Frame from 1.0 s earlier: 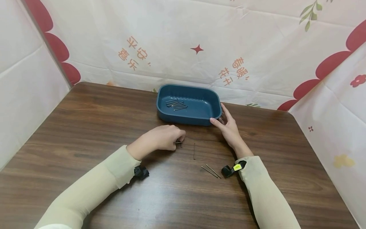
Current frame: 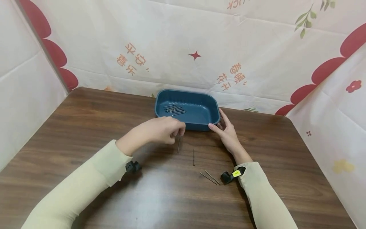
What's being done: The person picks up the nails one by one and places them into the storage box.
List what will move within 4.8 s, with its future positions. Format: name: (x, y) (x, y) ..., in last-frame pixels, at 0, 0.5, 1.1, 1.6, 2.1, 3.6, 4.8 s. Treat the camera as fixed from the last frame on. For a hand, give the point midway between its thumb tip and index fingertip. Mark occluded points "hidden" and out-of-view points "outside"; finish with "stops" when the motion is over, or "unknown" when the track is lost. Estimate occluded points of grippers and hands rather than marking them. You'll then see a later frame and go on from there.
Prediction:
metal nail: (177, 137) (183, 124) (189, 111) (192, 112) hidden (189, 114) (189, 114)
left hand: (182, 136) (191, 118) (196, 111) (198, 113) (198, 114) (191, 124) (186, 147)

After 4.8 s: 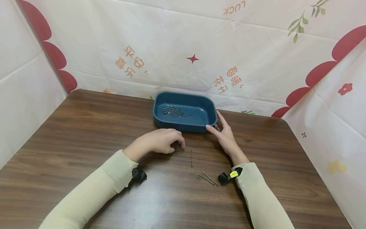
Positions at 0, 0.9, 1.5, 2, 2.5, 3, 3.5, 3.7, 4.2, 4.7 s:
metal nail: (176, 149) (178, 151) (178, 149) (178, 147) (177, 146) (177, 144) hidden hidden hidden (190, 110)
left hand: (184, 148) (180, 150) (182, 149) (181, 148) (181, 145) (183, 144) (193, 126) (195, 116) (197, 107) (197, 109)

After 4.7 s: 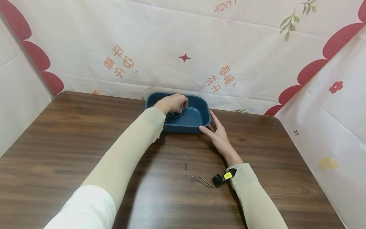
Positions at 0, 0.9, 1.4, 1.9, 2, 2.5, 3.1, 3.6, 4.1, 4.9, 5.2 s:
left hand: (190, 109) (197, 101) (203, 124) (202, 151) (200, 152) (195, 159) (193, 164) stops

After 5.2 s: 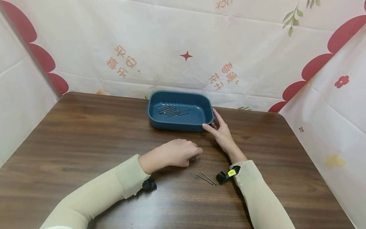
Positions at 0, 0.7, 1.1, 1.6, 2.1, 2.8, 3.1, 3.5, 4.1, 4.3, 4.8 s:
metal nail: (193, 160) hidden hidden hidden (188, 108) (187, 107) (183, 109) stops
left hand: (197, 159) (196, 129) (193, 114) (194, 104) (193, 109) (193, 108) (192, 105) (196, 103) (205, 136) (209, 150) (213, 173)

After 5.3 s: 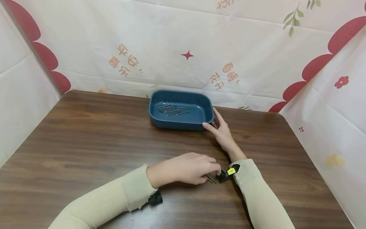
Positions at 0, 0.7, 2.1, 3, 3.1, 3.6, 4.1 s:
metal nail: (209, 180) (208, 181) (197, 168) hidden hidden hidden hidden
left hand: (216, 177) (213, 181) (200, 169) (200, 142) (200, 136) (199, 114) (201, 109)

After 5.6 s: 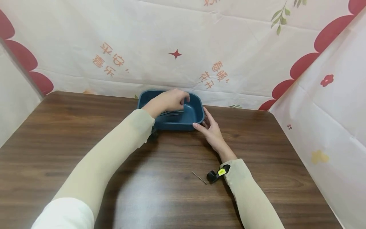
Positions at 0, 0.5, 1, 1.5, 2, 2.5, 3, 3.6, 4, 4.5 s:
metal nail: (198, 177) (198, 177) (198, 177) (198, 177) (200, 181) (201, 185) (201, 186) (201, 188) hidden hidden
left hand: (192, 105) (193, 113) (199, 149) (204, 175) (208, 185) (206, 185) (208, 187) (206, 187) (205, 183) (199, 153)

